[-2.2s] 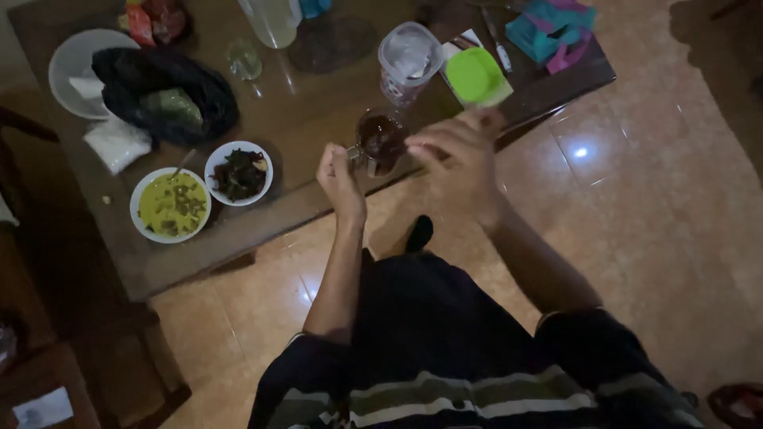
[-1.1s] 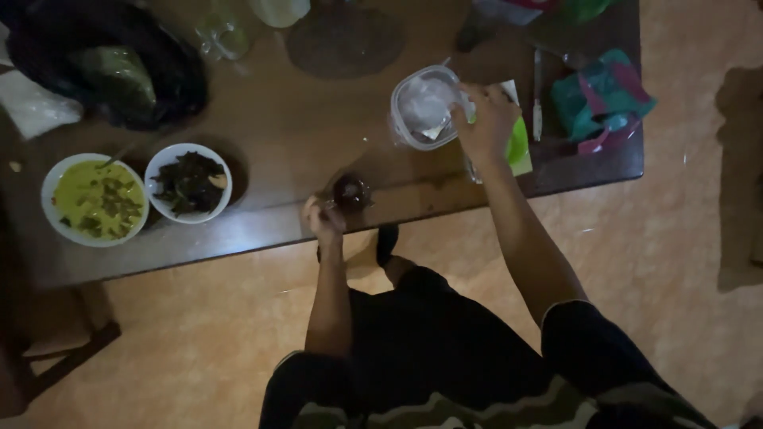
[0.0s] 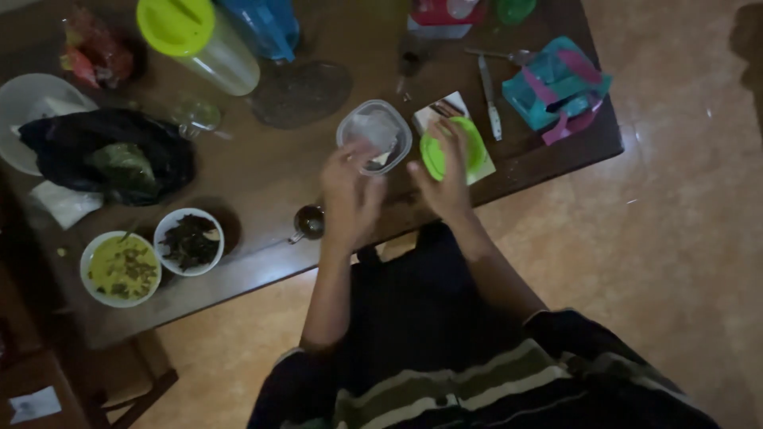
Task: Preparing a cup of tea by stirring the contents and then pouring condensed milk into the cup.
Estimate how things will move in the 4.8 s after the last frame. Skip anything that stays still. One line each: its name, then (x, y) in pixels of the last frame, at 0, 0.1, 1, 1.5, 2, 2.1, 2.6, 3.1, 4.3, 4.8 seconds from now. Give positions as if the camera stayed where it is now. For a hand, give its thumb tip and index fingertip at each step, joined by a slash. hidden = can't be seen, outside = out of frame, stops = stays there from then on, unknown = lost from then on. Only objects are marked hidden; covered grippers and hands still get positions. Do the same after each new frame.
clear patterned square tub: (374, 136) (383, 140) (409, 139) (383, 131) (359, 102) stops
green square lid: (454, 149) (462, 151) (474, 118) (498, 111) (494, 102) stops
flat white box: (454, 139) (463, 143) (471, 106) (496, 101) stops
small clear bottle with white cap: (460, 7) (460, 7) (460, 7) (460, 7) (460, 7) (460, 7) (518, 16) (549, 6) (519, 6) (519, 6)
red oblong lid: (441, 10) (441, 10) (441, 10) (441, 10) (441, 10) (441, 10) (487, 18) (484, 29) (423, 164) (408, 159)
clear oblong container: (440, 25) (440, 25) (440, 25) (440, 25) (440, 25) (440, 25) (488, 30) (484, 45) (426, 171) (413, 162)
left hand: (378, 177)/(371, 150) (416, 158)/(417, 129) (458, 140)/(458, 122) (377, 151)/(355, 150) (352, 112)/(335, 115) (387, 100)/(373, 86) (470, 16)/(451, 7) (454, 12)/(442, 6) (394, 166)/(375, 166) (375, 166)/(367, 159)
right hand: (409, 161)/(433, 122) (417, 163)/(440, 116) (474, 158)/(478, 109) (487, 156)/(501, 99) (501, 29)/outside (491, 39)/outside (498, 36)/outside (515, 23)/outside (533, 68)/(538, 47) (391, 168)/(381, 143)

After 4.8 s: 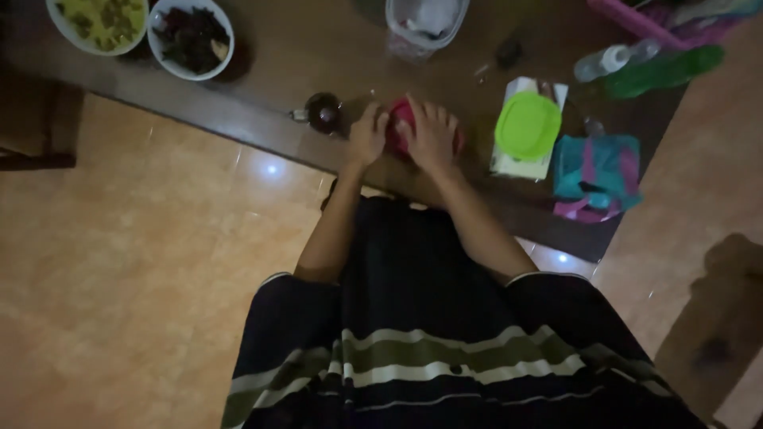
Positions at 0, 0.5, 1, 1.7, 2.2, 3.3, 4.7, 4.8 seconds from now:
red oblong lid: (420, 129) (405, 154) (408, 168) (421, 170) (439, 156) (445, 121) stops
clear oblong container: (420, 138) (401, 162) (403, 173) (415, 165) (400, 161) (401, 172) stops
left hand: (385, 113)/(381, 103) (381, 175)/(358, 121) (389, 186)/(384, 142) (387, 179)/(389, 144) (389, 179)/(387, 135) (388, 191)/(386, 142) (395, 182)/(384, 145) (395, 186)/(384, 144)
right hand: (402, 121)/(409, 89) (376, 125)/(382, 115) (364, 143)/(371, 133) (360, 157)/(375, 149) (451, 107)/(459, 109) (410, 185)/(426, 152) (387, 176)/(411, 150) (379, 179)/(411, 154)

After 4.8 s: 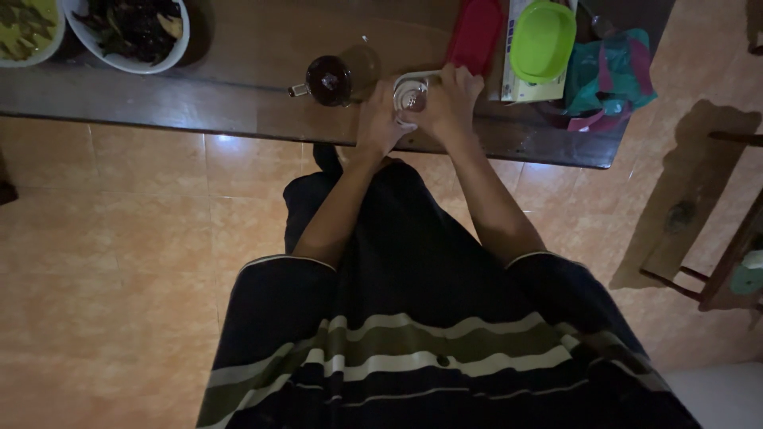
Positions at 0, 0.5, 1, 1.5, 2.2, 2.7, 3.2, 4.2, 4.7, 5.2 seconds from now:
clear oblong container: (427, 98) (429, 98) (421, 99) (416, 99) (429, 96) (437, 79) stops
blue and white milk can: (410, 98) (410, 98) hidden hidden hidden (433, 100) (406, 97) (370, 83) (350, 77) (345, 77)
blue and white milk can: (438, 95) (439, 95) (425, 99) (425, 95) (467, 80) (472, 88) (482, 70) (494, 73) (491, 64) (492, 67)
left hand: (418, 124)/(403, 77) (420, 127)/(397, 79) (417, 123)/(402, 78) (417, 129)/(405, 74) (438, 134)/(411, 66) (445, 131)/(420, 72) (425, 126)/(386, 70) (388, 106)/(350, 43) (378, 108)/(326, 26) (380, 121)/(320, 27)
right hand: (399, 120)/(430, 87) (404, 110)/(432, 94) (419, 118)/(449, 78) (411, 111)/(445, 75) (476, 94)/(529, 65) (462, 101)/(481, 76) (461, 94)/(500, 60) (483, 96)/(532, 53) (465, 96)/(529, 43) (466, 101)/(535, 43)

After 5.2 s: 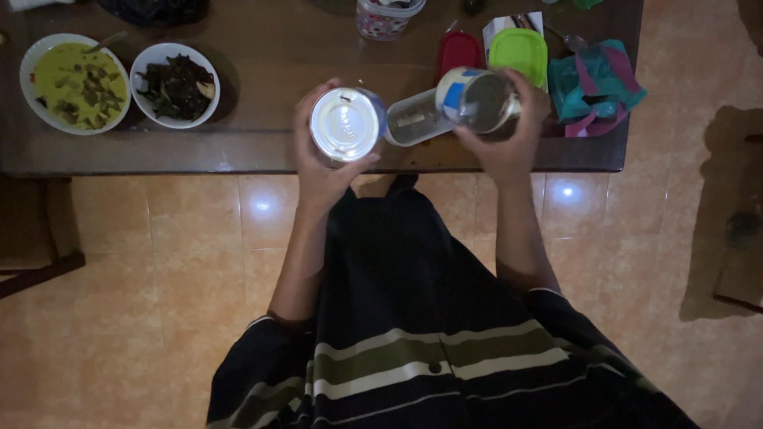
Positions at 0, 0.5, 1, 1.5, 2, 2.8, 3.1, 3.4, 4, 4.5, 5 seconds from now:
clear oblong container: (417, 117) (417, 117) (417, 117) (417, 117) (417, 117) (417, 117) (417, 117) (436, 117) (425, 122) stops
blue and white milk can: (348, 124) (393, 139) (387, 139) (388, 143) (378, 146) (245, 149) (359, 140) (419, 124) (411, 151) stops
blue and white milk can: (476, 99) (532, 97) (486, 107) (452, 122) (489, 99) (465, 98) (492, 85) (510, 110) (498, 120) (423, 164) (386, 117)
left hand: (381, 156)/(324, 89) (385, 165)/(377, 110) (412, 161)/(368, 105) (406, 157)/(368, 126) (387, 191)/(349, 105) (281, 170)/(206, 137) (383, 170)/(338, 117) (425, 147)/(412, 90) (421, 164)/(407, 119) (417, 198)/(412, 115) (395, 152)/(349, 107)
right hand: (458, 130)/(508, 75) (544, 110)/(574, 72) (473, 124)/(515, 83) (436, 137)/(469, 100) (464, 127)/(515, 84) (466, 123)/(539, 84) (489, 109)/(577, 82) (509, 128)/(580, 98) (495, 139)/(565, 108) (425, 198)/(418, 133) (372, 156)/(410, 97)

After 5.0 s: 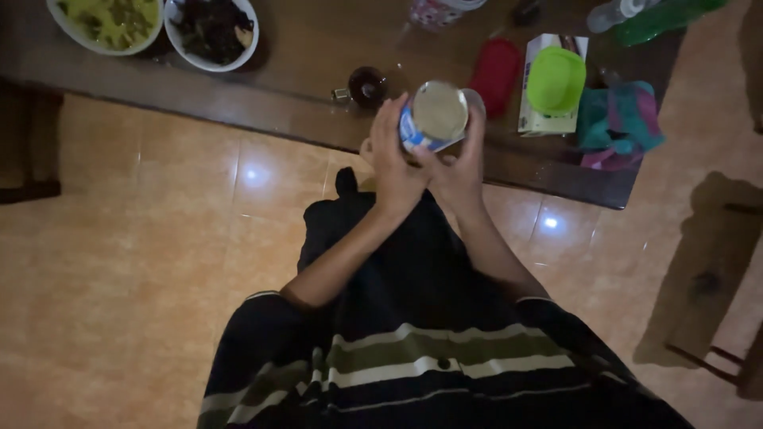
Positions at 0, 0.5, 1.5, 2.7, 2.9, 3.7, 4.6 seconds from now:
glass mug of tea: (367, 87) (367, 87) (367, 87) (385, 132) (387, 127) (436, 135) (474, 125)
metal teaspoon: hidden hidden hidden hidden hidden (477, 154) (515, 148)
blue and white milk can: (434, 117) (408, 94) (452, 104) (423, 137) (443, 128) (610, 54) (735, 45)
left hand: (435, 153)/(400, 100) (397, 180)/(379, 150) (366, 155)/(371, 143) (356, 118)/(361, 136) (354, 116)/(359, 138) (399, 109)/(409, 123) (452, 106)/(417, 135)
right hand: (415, 152)/(458, 103) (413, 122)/(410, 64) (471, 141)/(438, 74) (436, 167)/(403, 112) (466, 169)/(424, 107) (629, 118)/outside (710, 132)/outside

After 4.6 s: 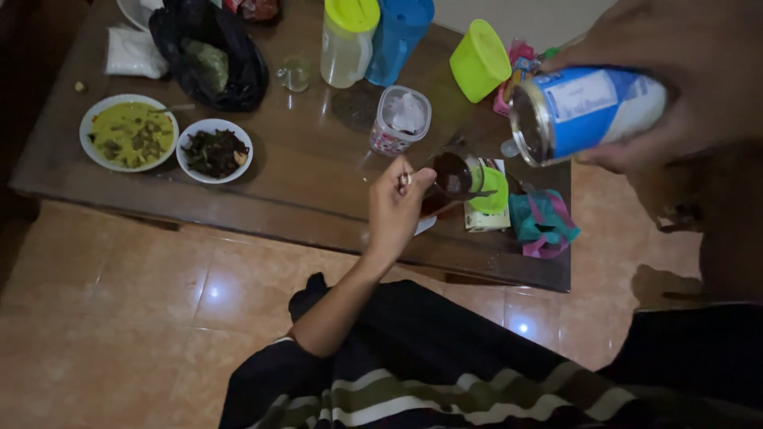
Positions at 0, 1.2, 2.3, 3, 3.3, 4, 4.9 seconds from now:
glass mug of tea: (448, 181) (453, 177) (468, 186) (472, 181) (480, 180) (479, 182) (448, 189)
blue and white milk can: (587, 113) (555, 141) (562, 154) (573, 153) (622, 140) (567, 150) (519, 158)
left hand: (430, 170)/(407, 193) (429, 175)/(413, 196) (441, 184)/(427, 201) (449, 178)/(432, 198) (453, 181)/(437, 198) (457, 178)/(441, 197) (428, 184)/(415, 206)
right hand: (594, 161)/(541, 76) (561, 191)/(522, 114) (562, 204)/(529, 120) (562, 192)/(614, 97) (569, 224)/(631, 113) (510, 216)/(550, 152) (512, 170)/(572, 108)

